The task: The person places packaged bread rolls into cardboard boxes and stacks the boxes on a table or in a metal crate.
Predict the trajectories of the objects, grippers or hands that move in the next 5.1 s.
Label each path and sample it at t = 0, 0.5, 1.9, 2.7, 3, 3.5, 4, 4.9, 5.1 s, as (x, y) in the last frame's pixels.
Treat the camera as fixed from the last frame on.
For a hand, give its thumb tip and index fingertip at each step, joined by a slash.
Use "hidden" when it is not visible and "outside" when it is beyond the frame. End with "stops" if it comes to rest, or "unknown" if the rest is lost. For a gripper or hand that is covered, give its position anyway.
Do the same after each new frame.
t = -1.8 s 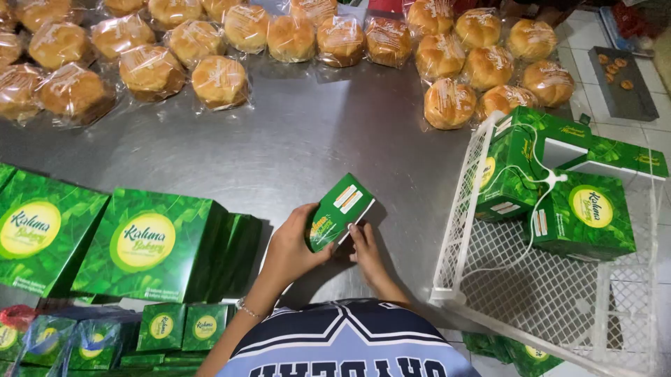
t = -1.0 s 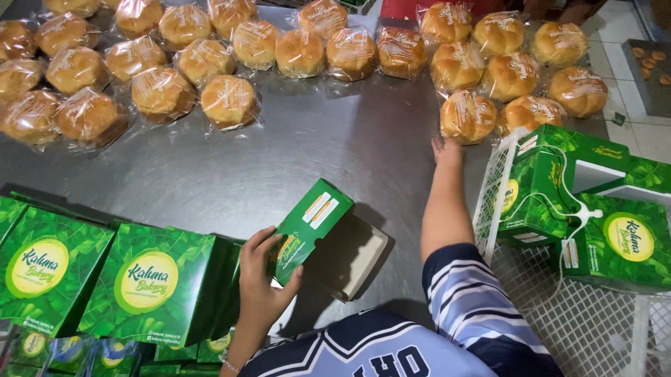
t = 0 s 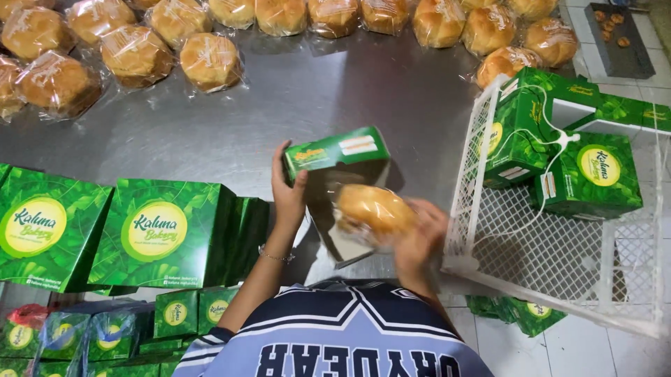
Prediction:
green bakery box: (341, 194) (355, 208) (343, 220) (288, 235) (259, 235) (206, 241) (200, 246) stops
green bakery box: (591, 174) (591, 174) (591, 174) (591, 174) (591, 174) (591, 174) (591, 174) (558, 192) (436, 213)
plastic-wrapped bread roll: (374, 213) (346, 241) hidden hidden hidden hidden hidden hidden hidden
left hand: (305, 172)/(285, 142) (332, 202)/(295, 159) (337, 232)/(316, 205) (311, 242)/(294, 216) (281, 243)/(265, 217) (201, 239)/(198, 223) (341, 235)/(341, 219) (415, 221)/(422, 202) (378, 204)/(370, 171)
right hand: (412, 213)/(414, 206) (355, 241)/(356, 221) (360, 227)/(374, 209) (315, 249)/(320, 245) (283, 251)/(292, 247) (242, 267)/(245, 246) (475, 207)/(456, 200) (588, 254)/(572, 270) (485, 241)/(471, 221)

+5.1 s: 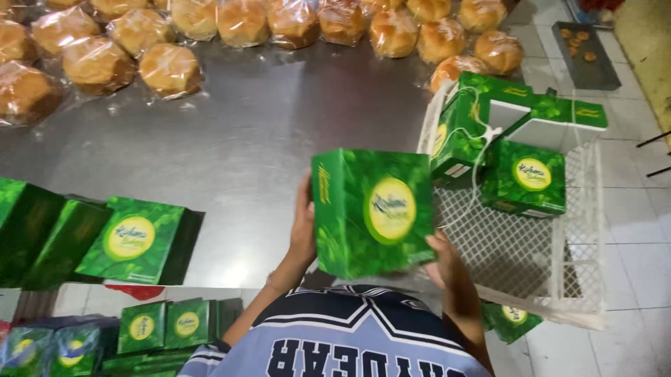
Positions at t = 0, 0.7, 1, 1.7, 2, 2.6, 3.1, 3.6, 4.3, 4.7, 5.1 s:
green bakery box: (374, 213) (296, 215) (283, 211) (230, 214) (194, 218) (200, 239) (207, 225) (267, 218) (263, 204) (255, 191) (260, 176)
plastic-wrapped bread roll: (170, 70) (170, 70) (170, 70) (170, 70) (170, 70) (170, 70) (202, 66) (329, 134) (353, 152) (359, 144) (353, 179)
left hand: (312, 202)/(309, 171) (300, 220)/(282, 179) (289, 223)/(272, 186) (255, 248)/(224, 183) (231, 247)/(210, 185) (183, 287)/(173, 239) (182, 253)/(170, 228) (247, 247)/(230, 214) (199, 196)/(210, 188) (196, 184)/(204, 174) (212, 175)/(218, 162)
right hand: (429, 241)/(417, 223) (297, 220)/(323, 177) (283, 247)/(297, 195) (263, 232)/(255, 174) (226, 254)/(186, 191) (249, 93)/(248, 107) (253, 90)/(252, 93) (364, 155)/(367, 161) (366, 191)/(387, 192) (395, 154)/(393, 158) (413, 158)/(405, 159)

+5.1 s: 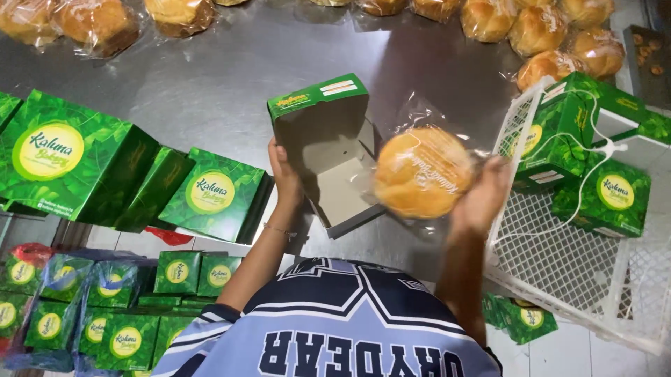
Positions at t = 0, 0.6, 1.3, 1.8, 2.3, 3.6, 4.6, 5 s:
green bakery box: (327, 155) (341, 152) (352, 186) (345, 191) (347, 190) (186, 194) (220, 201) (220, 201)
green bakery box: (605, 198) (605, 198) (605, 198) (605, 198) (605, 198) (605, 198) (586, 179) (561, 168)
plastic-wrapped bread roll: (421, 173) (347, 182) hidden hidden hidden hidden hidden hidden
left hand: (276, 146)/(280, 132) (292, 150)/(299, 129) (313, 189)/(303, 155) (336, 198)/(307, 169) (336, 195)/(308, 177) (216, 187)/(199, 157) (390, 237)/(387, 215) (389, 244)/(382, 223)
right hand: (496, 162)/(486, 161) (360, 191)/(368, 170) (392, 172)/(391, 160) (369, 187)/(377, 175) (375, 189)/(376, 177) (251, 239)/(250, 210) (603, 181)/(620, 193) (583, 174)/(568, 183)

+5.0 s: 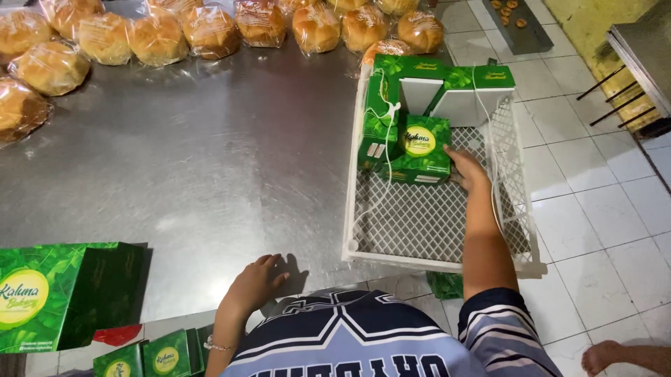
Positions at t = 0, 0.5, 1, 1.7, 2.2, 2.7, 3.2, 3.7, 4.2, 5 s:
green bakery box: (421, 148) (408, 155) (417, 156) (330, 200) (281, 209) (271, 202) (247, 195) (245, 201) (172, 240) (164, 244)
left hand: (286, 276)/(278, 257) (342, 261)/(338, 228) (338, 272)/(344, 233) (262, 250)/(277, 216) (255, 244)/(255, 221) (244, 237)/(245, 216) (213, 233)/(207, 209) (227, 272)/(178, 214) (189, 285)/(142, 239) (150, 291)/(120, 254)
right hand: (446, 146)/(441, 157) (427, 145)/(440, 160) (432, 166)/(460, 162) (382, 238)/(400, 221) (317, 236)/(343, 207) (305, 235)/(329, 198) (299, 226)/(317, 197) (292, 218)/(306, 202) (273, 205)/(259, 208) (210, 99)/(213, 94)

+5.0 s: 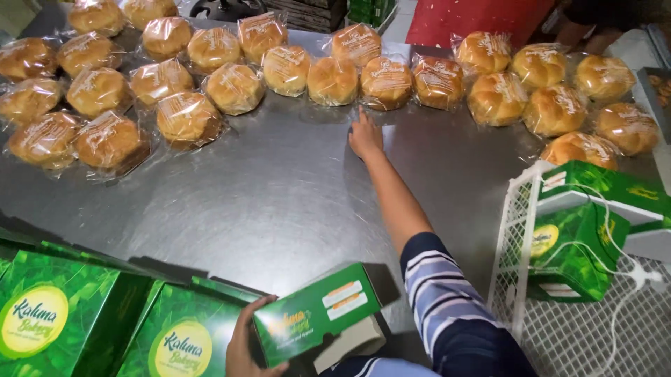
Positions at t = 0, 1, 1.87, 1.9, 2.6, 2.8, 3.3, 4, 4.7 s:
green bakery box: (323, 319) (337, 332) (348, 299) (350, 298) (365, 294) (361, 288) (370, 295) (367, 290) (365, 280)
plastic-wrapped bread roll: (332, 81) (411, 231) outside outside (374, 309) (372, 319) (380, 298) (364, 292) (365, 299)
left hand: (294, 360)/(266, 300) (309, 362)/(277, 297) (310, 283)/(286, 254) (312, 282)/(288, 253) (339, 283)/(312, 251) (335, 284)/(308, 251) (342, 286)/(314, 251) (336, 279)/(312, 242) (316, 284)/(320, 250)
right hand: (352, 134)/(355, 128) (446, 241)/(445, 246) (527, 334)/(519, 327) (541, 346)/(532, 336) (386, 303)/(392, 284) (371, 301)/(395, 272) (377, 286)/(394, 269) (370, 297)/(385, 286) (408, 280)/(408, 279)

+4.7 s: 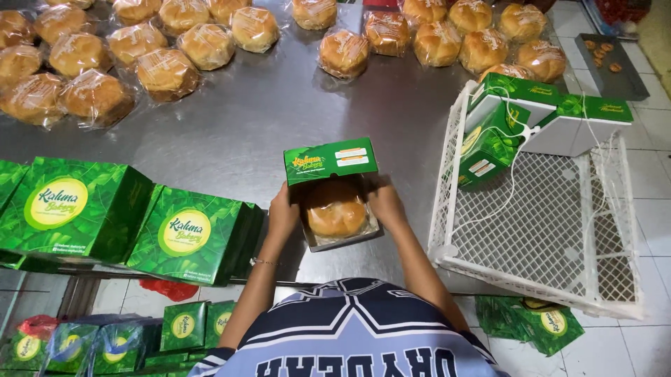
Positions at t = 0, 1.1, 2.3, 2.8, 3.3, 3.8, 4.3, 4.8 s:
green bakery box: (333, 191) (340, 222) (333, 223) (216, 233) (178, 236) (167, 228) stops
green bakery box: (490, 146) (490, 146) (490, 146) (490, 146) (490, 146) (490, 146) (487, 140) (542, 151)
left hand: (292, 206)/(294, 178) (321, 215)/(300, 197) (304, 210)/(295, 193) (188, 245)/(172, 210) (219, 243)/(187, 210) (287, 224)/(251, 177) (359, 234)/(329, 196) (394, 234)/(374, 196)
right hand: (370, 190)/(371, 193) (362, 207)/(366, 191) (364, 209)/(366, 195) (269, 217)/(274, 195) (304, 237)/(297, 212) (556, 173)/(558, 165) (502, 126)/(508, 121) (558, 152)/(599, 130)

